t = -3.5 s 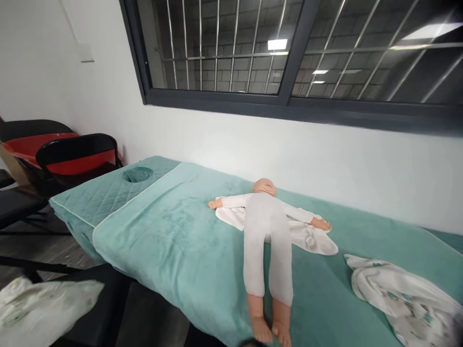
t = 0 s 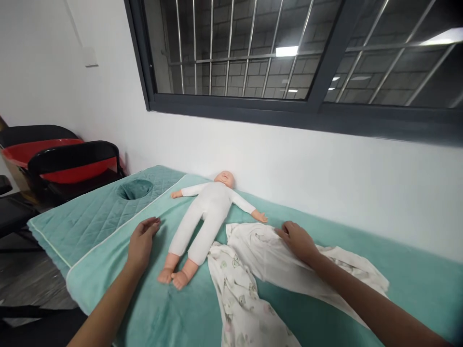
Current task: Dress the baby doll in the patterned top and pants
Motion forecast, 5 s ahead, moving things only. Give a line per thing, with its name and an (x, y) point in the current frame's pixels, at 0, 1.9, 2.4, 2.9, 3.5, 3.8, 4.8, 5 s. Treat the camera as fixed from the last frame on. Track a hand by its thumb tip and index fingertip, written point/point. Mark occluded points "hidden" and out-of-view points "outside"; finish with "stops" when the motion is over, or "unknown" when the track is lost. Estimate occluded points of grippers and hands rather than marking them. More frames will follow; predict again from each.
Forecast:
right hand: (276, 229)/(281, 233) outside outside outside outside outside outside outside

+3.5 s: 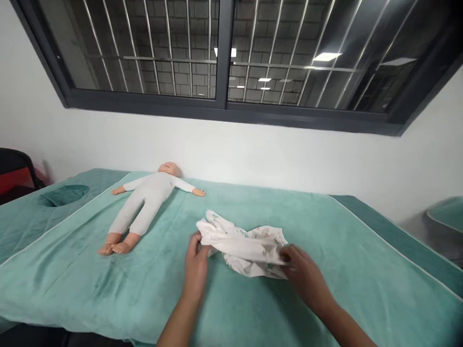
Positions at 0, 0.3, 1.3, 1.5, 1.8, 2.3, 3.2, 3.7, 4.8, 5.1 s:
white baby top with teal pattern: (235, 243) (223, 241) (186, 277) (187, 277) (188, 276) (190, 251) (214, 266) (215, 245) (216, 235) (217, 233)
white baby pants with teal pattern: (259, 258) (250, 267) (305, 248) (321, 246) (335, 249) stops
left hand: (210, 238)/(210, 238) (187, 223)/(187, 231) (141, 242)/(133, 252) unknown
right hand: (284, 263)/(280, 257) (277, 243)/(276, 245) (331, 239)/(330, 236) (341, 244)/(339, 233) (238, 276)/(232, 265) (204, 244)/(196, 239) (275, 221)/(267, 222) (250, 214)/(255, 221) (220, 221)/(224, 213) (224, 217)/(230, 203)

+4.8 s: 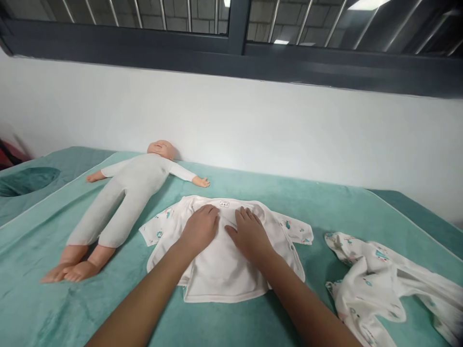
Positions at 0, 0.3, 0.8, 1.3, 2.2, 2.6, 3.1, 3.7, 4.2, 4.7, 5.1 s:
white baby top with teal pattern: (224, 251) (225, 245) (227, 238) (223, 239) (223, 237) (223, 243) (223, 244) (217, 240) stops
left hand: (215, 216)/(220, 211) (218, 220)/(218, 201) (214, 218)/(214, 201) (215, 215)/(213, 199) (217, 235)/(216, 218) (204, 290)/(217, 267) (196, 289)/(206, 286) (150, 232)/(143, 221) (136, 212)/(145, 202) (157, 206)/(165, 197) (173, 215)/(175, 205)
right hand: (229, 226)/(234, 213) (234, 219)/(243, 200) (259, 215)/(248, 205) (225, 213)/(234, 199) (225, 227)/(231, 209) (245, 296)/(241, 262) (273, 291)/(264, 289) (215, 263)/(211, 244) (189, 220)/(194, 205) (196, 213)/(197, 195) (193, 216)/(202, 200)

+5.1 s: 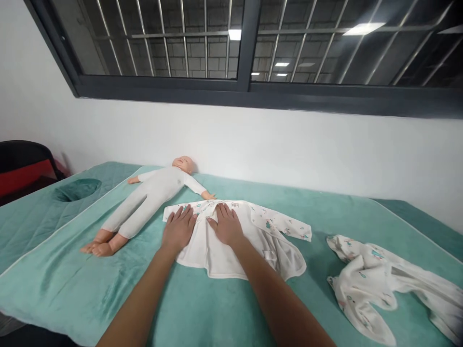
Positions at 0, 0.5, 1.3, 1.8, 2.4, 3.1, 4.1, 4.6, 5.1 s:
left hand: (194, 218)/(194, 210) (189, 217)/(190, 214) (188, 219)/(189, 219) stops
right hand: (210, 219)/(217, 206) (239, 222)/(245, 210) (310, 229)/(315, 237) (309, 212)/(310, 211) (270, 229)/(261, 222) (298, 212)/(302, 215) (295, 219)/(290, 210) (299, 218)/(300, 214) (306, 213)/(304, 211)

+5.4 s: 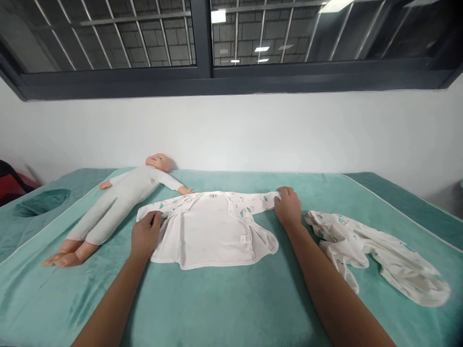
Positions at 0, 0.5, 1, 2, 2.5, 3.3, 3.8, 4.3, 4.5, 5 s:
baby doll: (133, 187) (133, 187) (133, 187) (133, 187) (133, 187) (133, 187) (131, 183) (151, 176) (174, 179) (225, 216)
white baby top with teal pattern: (213, 229) (214, 227) (221, 225) (221, 224) (221, 225) stops
left hand: (159, 214)/(162, 215) (159, 215)/(163, 216) (155, 215)/(162, 216) (156, 222)/(156, 214) (144, 224)/(143, 213) (122, 228)/(124, 219) (102, 194)/(114, 200) unknown
right hand: (275, 197)/(274, 191) (245, 225)/(242, 210) (254, 199)/(255, 201) (163, 259)/(163, 239) (169, 251)/(169, 235) (168, 236)/(164, 242) unknown

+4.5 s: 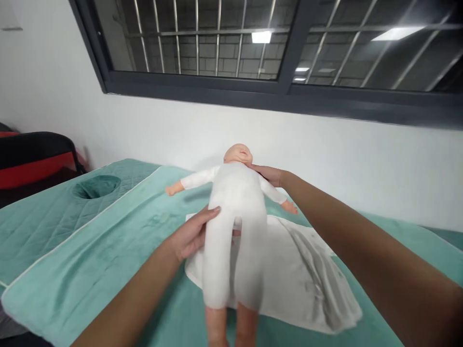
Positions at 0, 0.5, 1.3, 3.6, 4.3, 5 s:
baby doll: (237, 198) (293, 257) (291, 261) (261, 254) (270, 255) (269, 244)
white baby top with teal pattern: (286, 270) (286, 270) (254, 270) (330, 318) (285, 254) (330, 274)
left hand: (221, 209)/(232, 212) (291, 278)/(290, 269) (234, 236)/(236, 228) (249, 210)/(250, 220) (267, 275)/(261, 260) (302, 275)/(304, 282)
right hand: (245, 164)/(236, 175) (298, 215)/(294, 202) (251, 223)/(245, 215) unknown

